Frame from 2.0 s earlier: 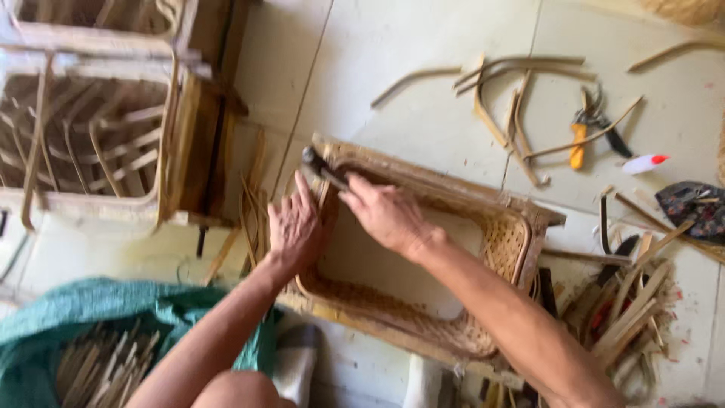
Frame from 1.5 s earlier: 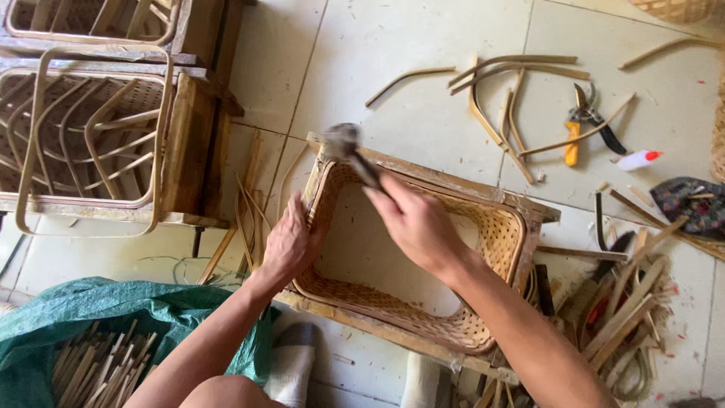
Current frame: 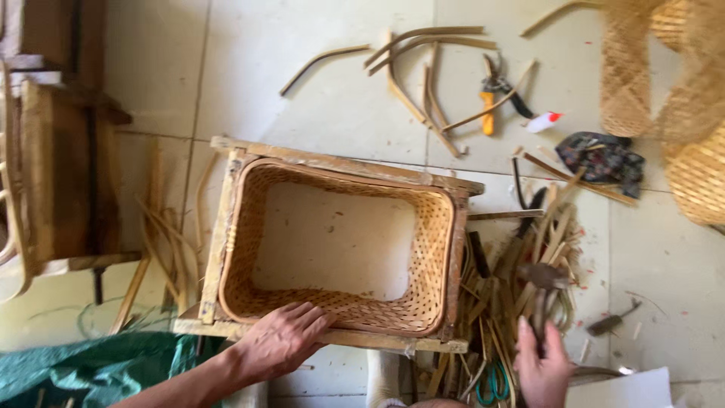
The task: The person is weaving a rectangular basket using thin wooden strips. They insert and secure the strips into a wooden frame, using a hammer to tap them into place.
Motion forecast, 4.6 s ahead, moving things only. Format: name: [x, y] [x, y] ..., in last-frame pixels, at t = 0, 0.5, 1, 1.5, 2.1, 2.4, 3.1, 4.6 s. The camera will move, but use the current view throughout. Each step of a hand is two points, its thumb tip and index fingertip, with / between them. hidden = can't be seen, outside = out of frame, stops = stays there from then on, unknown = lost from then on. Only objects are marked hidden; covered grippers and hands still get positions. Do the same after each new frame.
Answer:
hammer with dark handle: [543, 297] [516, 323] [517, 315] [517, 315] [517, 315] [517, 315] hidden hidden
wooden frame holding woven basket: [336, 246] [336, 246] [336, 246] [345, 249] [346, 248] [348, 242] [350, 241] [365, 213]
left hand: [322, 345]/[330, 317] [321, 340]/[330, 319] [327, 347]/[343, 317] [321, 346]/[344, 314] [330, 334]/[342, 310] [330, 324]/[339, 305] [239, 260]/[198, 226] [270, 182]/[256, 182]
right hand: [523, 329]/[525, 324] [506, 346]/[521, 338] [395, 365]/[398, 325] [365, 357]/[360, 321] [366, 339]/[355, 309] [370, 329]/[366, 300] [383, 14]/outside [444, 176]/[449, 154]

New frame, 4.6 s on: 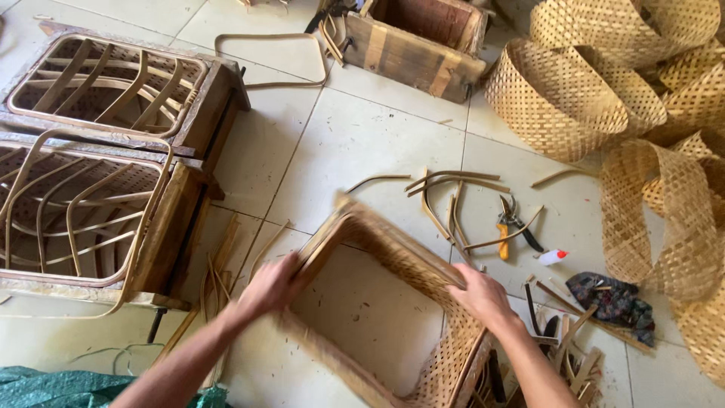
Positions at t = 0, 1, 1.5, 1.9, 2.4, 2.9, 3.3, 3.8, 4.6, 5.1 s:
wooden frame holding woven basket: [379, 312] [357, 282] [377, 311] [376, 316] [367, 318] [360, 307] [374, 302] stops
thin bamboo rim hoop: hidden hidden hidden hidden hidden [369, 157] [369, 157] [376, 164] [443, 226] [439, 283]
left hand: [309, 271]/[297, 270] [339, 233]/[313, 200] [399, 244]/[392, 239] [362, 354]/[368, 325] [302, 390]/[310, 362] [303, 242]/[274, 202] [304, 241]/[274, 203] [314, 254]/[274, 214] [321, 244]/[319, 222] [354, 331]/[360, 285]
right hand: [449, 290]/[454, 273] [410, 389]/[417, 371] [396, 389]/[405, 357] [401, 400]/[410, 357] outside/[380, 378] [390, 348]/[395, 316] [375, 274]/[379, 255] [391, 209]/[388, 203] [487, 313]/[481, 310] [514, 349]/[515, 335]

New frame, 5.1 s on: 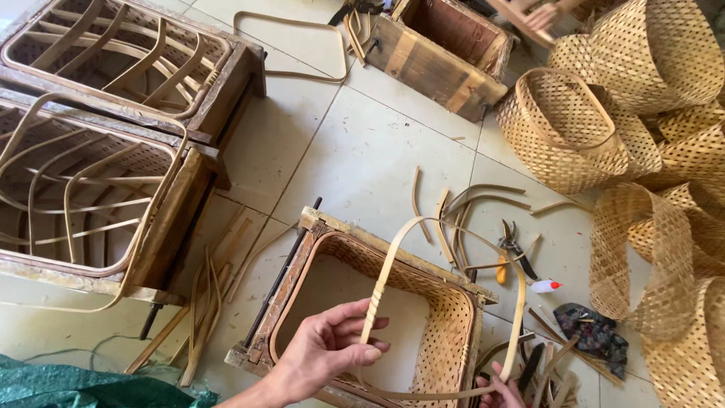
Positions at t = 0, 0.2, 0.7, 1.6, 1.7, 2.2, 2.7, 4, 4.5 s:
thin bamboo rim hoop: [444, 306] [449, 306] [407, 329] [390, 310] [390, 311] [392, 313] [393, 319] [391, 322] [378, 322]
left hand: [369, 351]/[374, 302] [359, 337]/[364, 296] [322, 368]/[319, 352] [290, 388]/[303, 347] [283, 392]/[303, 351] [268, 394]/[280, 370] [286, 400]/[298, 365] [282, 399]/[294, 364] [269, 406]/[284, 377]
right hand: [492, 370]/[493, 357] [506, 379]/[515, 361] [490, 402]/[498, 388] [479, 364]/[483, 374] [478, 363]/[482, 377] [477, 344]/[480, 359] [481, 339]/[479, 344] [474, 362]/[472, 377] [456, 346]/[463, 354]

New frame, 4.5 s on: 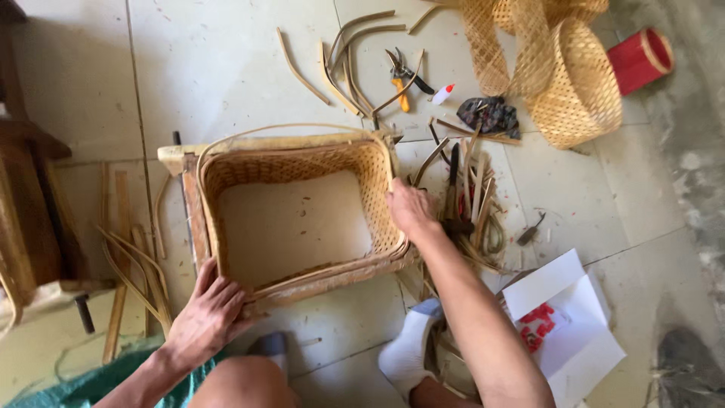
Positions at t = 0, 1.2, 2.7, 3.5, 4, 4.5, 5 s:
thin bamboo rim hoop: [301, 209] [293, 223] [305, 224] [305, 224] [308, 232] [296, 232] [296, 235]
left hand: [246, 324]/[246, 297] [240, 340]/[235, 313] [194, 235]/[164, 190] [187, 222]/[153, 185] [189, 217]/[149, 171] [268, 184]/[285, 169] [285, 178]/[291, 177]
right hand: [388, 193]/[397, 196] [385, 209]/[388, 207] [228, 179]/[237, 180] [229, 180]/[225, 177] [282, 178]/[284, 171] [292, 171]/[287, 164] [384, 200]/[396, 202]

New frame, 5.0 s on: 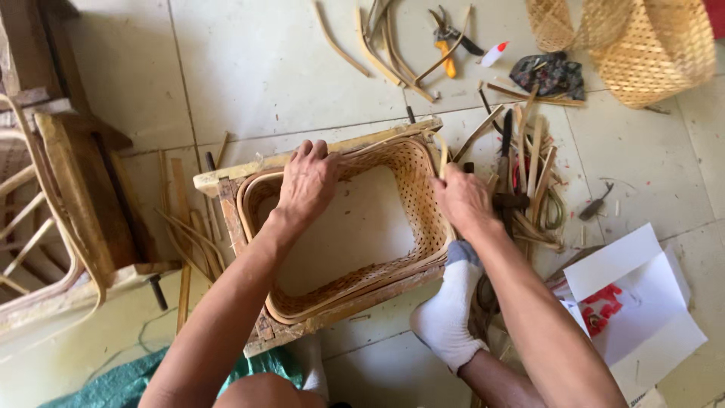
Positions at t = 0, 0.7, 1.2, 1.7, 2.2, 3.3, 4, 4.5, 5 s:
thin bamboo rim hoop: [344, 224] [342, 223] [340, 225] [336, 221] [350, 226] [339, 239] [337, 237] [337, 237] [337, 229]
left hand: [329, 167]/[335, 165] [338, 172]/[347, 159] [339, 190]/[343, 174] [340, 192]/[341, 184] [350, 199]/[359, 174] [355, 195]/[357, 188] [360, 213]/[374, 198] [442, 270]/[435, 276] [394, 222]/[395, 207]
right hand: [434, 181]/[447, 182] [427, 168]/[441, 167] [428, 172]/[434, 162] [424, 169]/[432, 145] [420, 162]/[434, 159] [452, 272]/[463, 255] [457, 227]/[454, 235] [454, 250]/[458, 250] [458, 240]/[475, 204]

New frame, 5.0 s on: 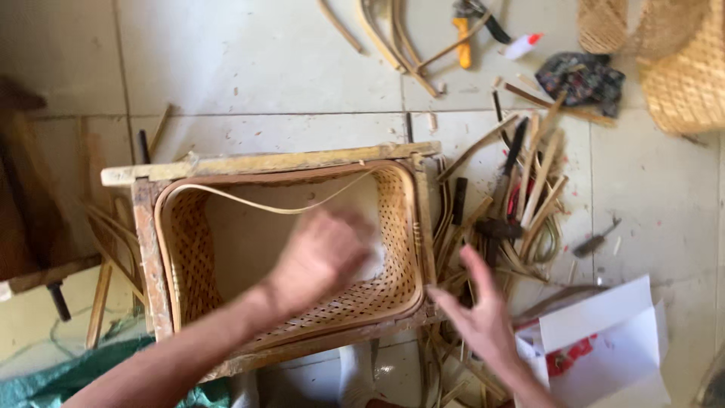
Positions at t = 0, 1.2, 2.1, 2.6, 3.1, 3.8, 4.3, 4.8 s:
thin bamboo rim hoop: [290, 256] [291, 276] [289, 269] [298, 268] [297, 271] [289, 268] stops
left hand: [362, 258]/[367, 240] [334, 217]/[316, 150] [300, 230]/[288, 170] [301, 228]/[287, 225] [303, 221]/[291, 166] [307, 222]/[279, 159] [305, 217]/[278, 160] [302, 214]/[276, 162]
right hand: [433, 292]/[465, 248] [321, 308]/[324, 291] [212, 319]/[217, 313] [155, 264]/[195, 252] [159, 273]/[184, 262] [277, 376]/[280, 341] [281, 361]/[284, 342] [274, 369]/[275, 343]

